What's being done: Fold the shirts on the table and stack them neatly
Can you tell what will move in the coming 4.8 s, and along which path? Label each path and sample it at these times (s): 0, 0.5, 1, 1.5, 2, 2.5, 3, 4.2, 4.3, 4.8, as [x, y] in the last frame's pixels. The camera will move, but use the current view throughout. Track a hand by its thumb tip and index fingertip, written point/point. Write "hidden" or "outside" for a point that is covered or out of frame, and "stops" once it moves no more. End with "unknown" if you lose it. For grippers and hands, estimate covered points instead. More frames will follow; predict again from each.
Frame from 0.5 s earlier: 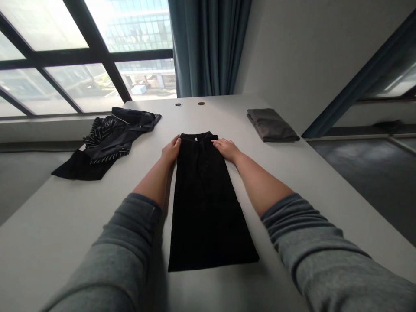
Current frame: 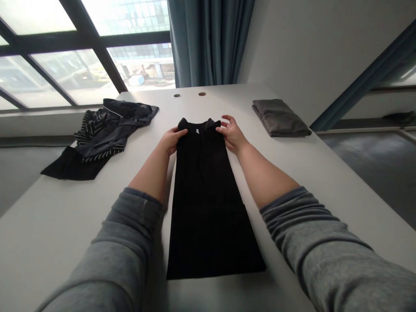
black long-sleeved top: [208, 199] [208, 197] [210, 216] [210, 216] [209, 211] [208, 206] [210, 212] [217, 285] [216, 280] [221, 295]
left hand: [188, 130]/[187, 127] [181, 133]/[178, 130] [173, 174]/[177, 172] [189, 170]/[190, 170] [200, 171]/[197, 155] [184, 161]/[171, 143] [184, 163]/[181, 154] [192, 294]/[201, 269] [192, 286]/[202, 269] [208, 278]/[208, 260]
right hand: [215, 128]/[219, 117] [218, 131]/[218, 120] [233, 168]/[222, 168] [228, 164]/[218, 156] [208, 167]/[216, 150] [219, 162]/[225, 152] [225, 160]/[229, 138] [260, 292]/[251, 290] [253, 289]/[248, 285] [243, 286]/[244, 284]

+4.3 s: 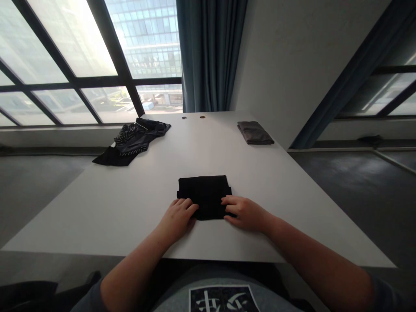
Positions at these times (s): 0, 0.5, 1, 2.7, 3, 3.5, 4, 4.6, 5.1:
black long-sleeved top: [205, 198] [206, 199] [207, 201] [255, 129] stops
navy polo shirt with white trim: [144, 136] [144, 136] [144, 136] [144, 136] [144, 136] [144, 136] [146, 135] [156, 133] [203, 184]
left hand: [192, 217]/[198, 210] [201, 207]/[202, 202] [196, 213]/[197, 195] [167, 216]/[168, 195] [166, 215]/[168, 197] [155, 163]/[153, 158] [136, 145]/[132, 145] [171, 140]/[168, 141] [194, 196]/[198, 187]
right hand: [227, 216]/[225, 216] [221, 212]/[221, 213] [216, 195]/[215, 181] [262, 133]/[262, 128] [256, 144]/[254, 140] [231, 174]/[228, 168] [231, 172]/[227, 166] [231, 171]/[227, 166] [230, 173]/[224, 172]

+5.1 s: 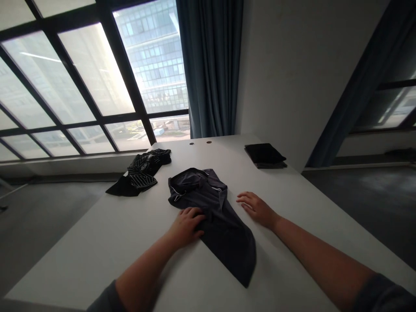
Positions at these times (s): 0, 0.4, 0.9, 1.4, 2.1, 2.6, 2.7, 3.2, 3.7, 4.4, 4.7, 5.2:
navy polo shirt with white trim: [213, 217] [208, 214] [207, 250] [216, 255] [217, 248] stops
left hand: [205, 233]/[208, 221] [190, 244]/[189, 247] [171, 293]/[157, 311] [190, 196]/[185, 186] [202, 193]/[204, 191] [201, 185]/[201, 185] [200, 185]/[199, 184] [206, 187]/[204, 189] [207, 192]/[207, 191] [207, 191]/[205, 190] [208, 191]/[207, 189] [209, 192]/[209, 191]
right hand: [242, 204]/[235, 203] [230, 245]/[219, 235] [259, 258]/[273, 265] [225, 209]/[221, 198] [214, 190]/[210, 190] [215, 188]/[210, 189] [214, 188]/[209, 190] [211, 192]/[208, 193] [213, 189]/[209, 190] stops

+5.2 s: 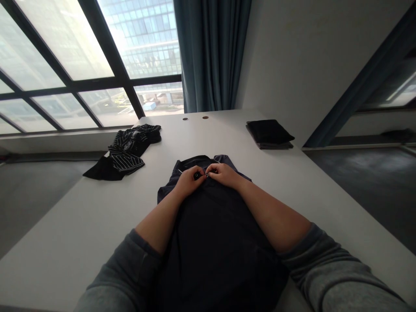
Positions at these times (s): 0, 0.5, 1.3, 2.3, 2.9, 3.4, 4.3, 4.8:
left hand: [204, 177]/[204, 175] [196, 173]/[198, 169] [202, 177]/[205, 175] [201, 185]/[205, 183] [202, 173]/[201, 172] [203, 174]/[204, 174] [203, 175]/[203, 177] [202, 173]/[199, 173]
right hand: [210, 174]/[206, 174] [215, 168]/[213, 169] [208, 174]/[205, 175] [210, 180]/[205, 183] [209, 176]/[205, 179] [209, 173]/[206, 175] [209, 173]/[206, 173] [212, 174]/[209, 169]

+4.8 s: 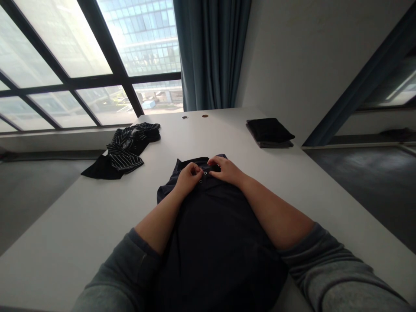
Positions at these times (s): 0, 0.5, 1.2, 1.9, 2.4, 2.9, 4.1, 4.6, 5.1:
left hand: [202, 172]/[199, 172] [195, 172]/[197, 171] [201, 176]/[204, 177] [202, 169]/[199, 166] [204, 169]/[201, 168] [204, 173]/[203, 170] [206, 171]/[202, 169] [202, 170]/[199, 166] [186, 176]/[191, 172]
right hand: [211, 173]/[208, 168] [215, 168]/[212, 166] [210, 169]/[208, 171] [213, 167]/[208, 169] [209, 172]/[206, 173] [208, 172]/[205, 170] [208, 170]/[206, 168] [210, 171]/[209, 167] [222, 175]/[216, 174]

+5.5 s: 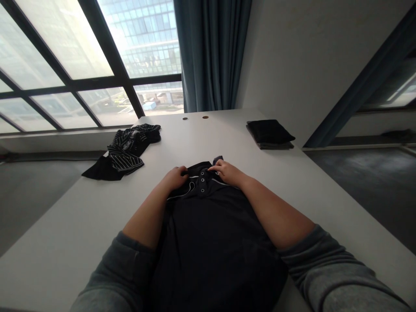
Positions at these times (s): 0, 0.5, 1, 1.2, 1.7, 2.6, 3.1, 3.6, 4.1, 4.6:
navy polo shirt with white trim: [214, 237] [215, 236] [216, 231] [215, 231] [215, 231] [219, 213] [209, 219] [210, 219] [216, 212] [215, 211]
left hand: [188, 176]/[189, 173] [192, 167]/[196, 165] [178, 160]/[177, 158] [178, 163]/[176, 158] [179, 158]/[175, 151] [189, 139]/[188, 133] [182, 171]/[181, 166] [155, 167]/[150, 164] [197, 157]/[193, 151] [196, 155]/[192, 151]
right hand: [220, 172]/[209, 171] [217, 173]/[210, 171] [225, 154]/[225, 155] [225, 157]/[225, 155] [220, 161]/[220, 147] [221, 135]/[222, 127] [235, 166]/[235, 160] [260, 161]/[262, 160] [236, 155]/[240, 149] [233, 153]/[238, 147]

